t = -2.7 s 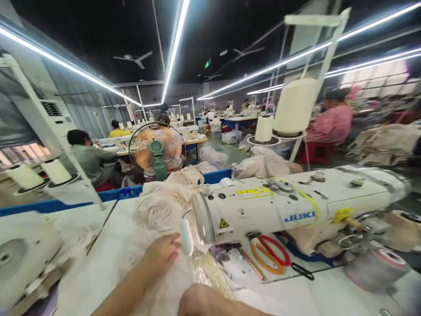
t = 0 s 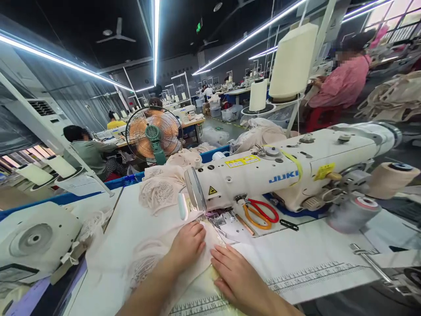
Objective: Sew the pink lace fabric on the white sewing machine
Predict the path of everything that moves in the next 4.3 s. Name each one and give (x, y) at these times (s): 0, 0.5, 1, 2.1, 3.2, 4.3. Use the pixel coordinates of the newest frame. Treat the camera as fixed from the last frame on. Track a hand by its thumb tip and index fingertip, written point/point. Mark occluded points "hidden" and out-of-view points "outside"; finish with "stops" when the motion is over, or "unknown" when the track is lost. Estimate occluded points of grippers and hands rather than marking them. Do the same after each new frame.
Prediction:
pink lace fabric piece: (161, 268) (161, 262) (163, 259) (163, 255) (165, 254) (163, 248)
left hand: (203, 242)/(207, 233) (205, 242)/(210, 231) (208, 242)/(211, 229) (208, 244)/(211, 228) (207, 242)/(211, 228) (213, 242)/(216, 237)
right hand: (217, 279)/(209, 262) (221, 277)/(211, 264) (220, 272)/(212, 258) (224, 268)/(215, 257) stops

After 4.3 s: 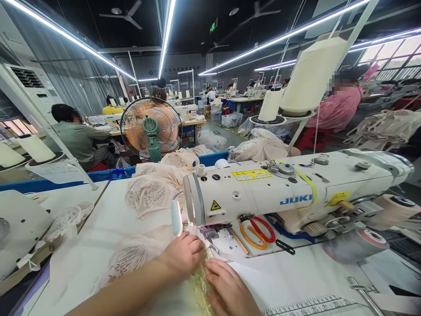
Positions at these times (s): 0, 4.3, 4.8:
pink lace fabric piece: (145, 261) (150, 229) (142, 218)
left hand: (203, 258)/(207, 252) (132, 247)/(138, 240) unknown

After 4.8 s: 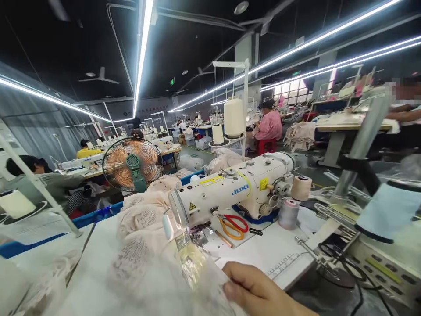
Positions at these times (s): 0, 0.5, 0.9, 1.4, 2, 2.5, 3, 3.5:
pink lace fabric piece: (187, 294) (157, 297) (149, 294) (149, 288) (147, 283) (146, 279) (146, 278) (146, 275)
right hand: (225, 289)/(220, 295) (205, 269)/(192, 264) (199, 267)/(195, 270) (223, 294)/(210, 284) (216, 292)/(205, 281) (206, 288)/(198, 275) (208, 285)/(199, 277) (211, 277)/(204, 278)

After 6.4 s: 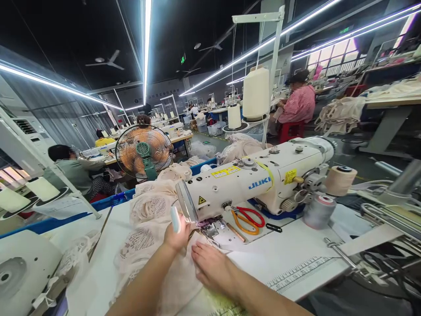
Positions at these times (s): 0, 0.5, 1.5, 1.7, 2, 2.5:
pink lace fabric piece: (171, 281) (158, 287) (160, 282) (160, 282) (160, 281) (156, 278)
left hand: (190, 225)/(193, 222) (201, 256)/(204, 245) (207, 255)/(206, 239) (207, 256)/(207, 240) (205, 253)/(205, 239) (211, 271)/(214, 257)
right hand: (196, 277)/(189, 253) (216, 283)/(205, 264) (219, 278)/(210, 265) (219, 277)/(211, 265) (220, 276)/(210, 263) (218, 278)/(209, 257)

